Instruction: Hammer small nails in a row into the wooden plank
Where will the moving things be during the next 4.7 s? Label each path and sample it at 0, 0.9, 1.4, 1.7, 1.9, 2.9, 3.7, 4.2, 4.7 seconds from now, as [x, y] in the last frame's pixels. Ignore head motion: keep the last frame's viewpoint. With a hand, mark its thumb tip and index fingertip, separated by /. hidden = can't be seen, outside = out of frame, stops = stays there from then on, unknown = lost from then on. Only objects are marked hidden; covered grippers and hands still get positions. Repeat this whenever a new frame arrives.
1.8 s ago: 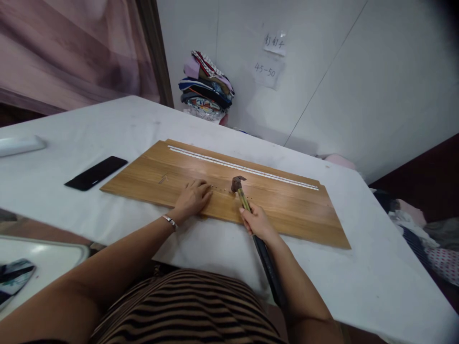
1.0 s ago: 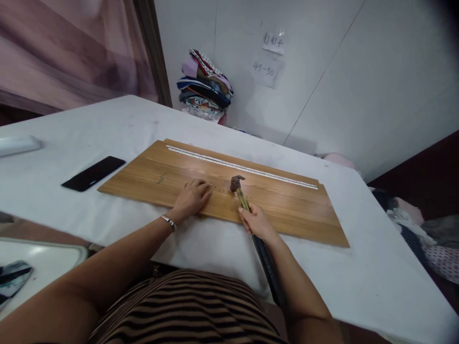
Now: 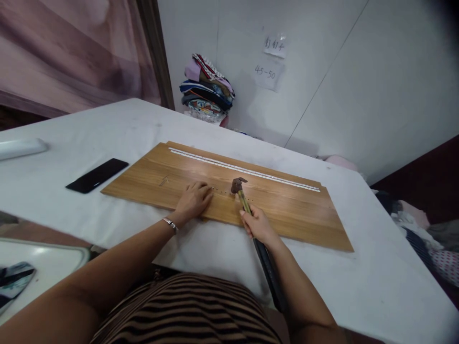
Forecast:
claw hammer with black grip: [255, 234] [254, 234] [253, 235] [256, 233] [255, 234] [251, 234] [256, 213] [182, 212] [182, 218]
left hand: [211, 194]/[213, 192] [211, 194]/[212, 192] [211, 194]/[212, 192] [211, 194]/[212, 192] [211, 194]/[212, 193] [211, 193]/[212, 192] [267, 178]/[264, 189] [222, 177]/[221, 188] [226, 188]/[219, 197]
right hand: [238, 211]/[244, 215] [236, 211]/[243, 216] [235, 211]/[242, 216] [237, 210]/[245, 216] [238, 210]/[245, 215] [235, 212]/[241, 215] [256, 201]/[260, 185] [273, 199]/[275, 193] [275, 200]/[274, 198]

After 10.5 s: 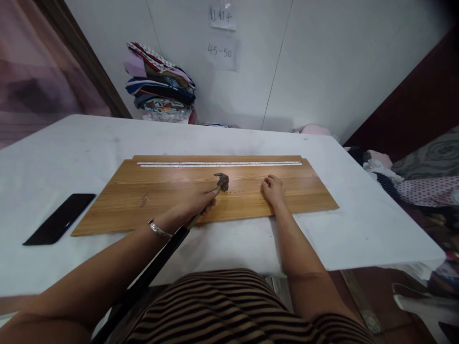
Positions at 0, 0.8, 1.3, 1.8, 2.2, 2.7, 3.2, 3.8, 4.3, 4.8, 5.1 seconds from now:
claw hammer with black grip: [184, 229] [185, 230] [185, 230] [185, 229] [184, 229] [185, 230] [185, 229] [183, 225] [230, 192] [253, 215] [250, 228]
left hand: [221, 189]/[216, 200] [221, 190]/[216, 200] [222, 190]/[217, 199] [221, 189]/[216, 199] [222, 190]/[216, 200] [221, 191]/[216, 201] [223, 190]/[217, 200] [221, 186]/[217, 193] [227, 156]/[226, 161] [214, 180]/[215, 184] [199, 189]/[200, 183]
right hand: [264, 183]/[262, 181] [264, 183]/[262, 181] [264, 183]/[262, 181] [264, 183]/[262, 181] [264, 183]/[261, 181] [264, 183]/[262, 181] [264, 183]/[262, 181] [264, 183]/[262, 181] [239, 182]/[237, 181] [235, 197]/[237, 193] [231, 208]/[237, 207]

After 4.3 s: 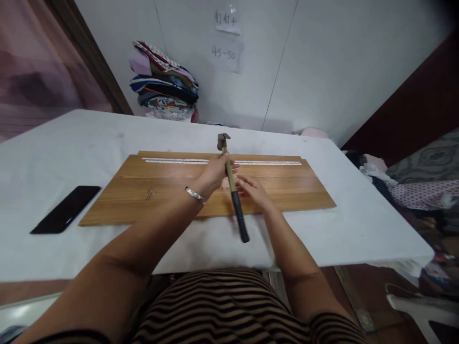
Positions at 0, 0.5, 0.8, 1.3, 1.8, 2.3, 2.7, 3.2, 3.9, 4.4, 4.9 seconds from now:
claw hammer with black grip: [233, 188] [255, 210] [251, 223] [246, 227] stops
left hand: [231, 153]/[230, 158] [218, 176]/[218, 181] [202, 185]/[202, 180] stops
right hand: [242, 178]/[239, 178] [239, 192]/[239, 189] [234, 203]/[239, 203] [230, 206]/[238, 207] [229, 204]/[235, 204] stops

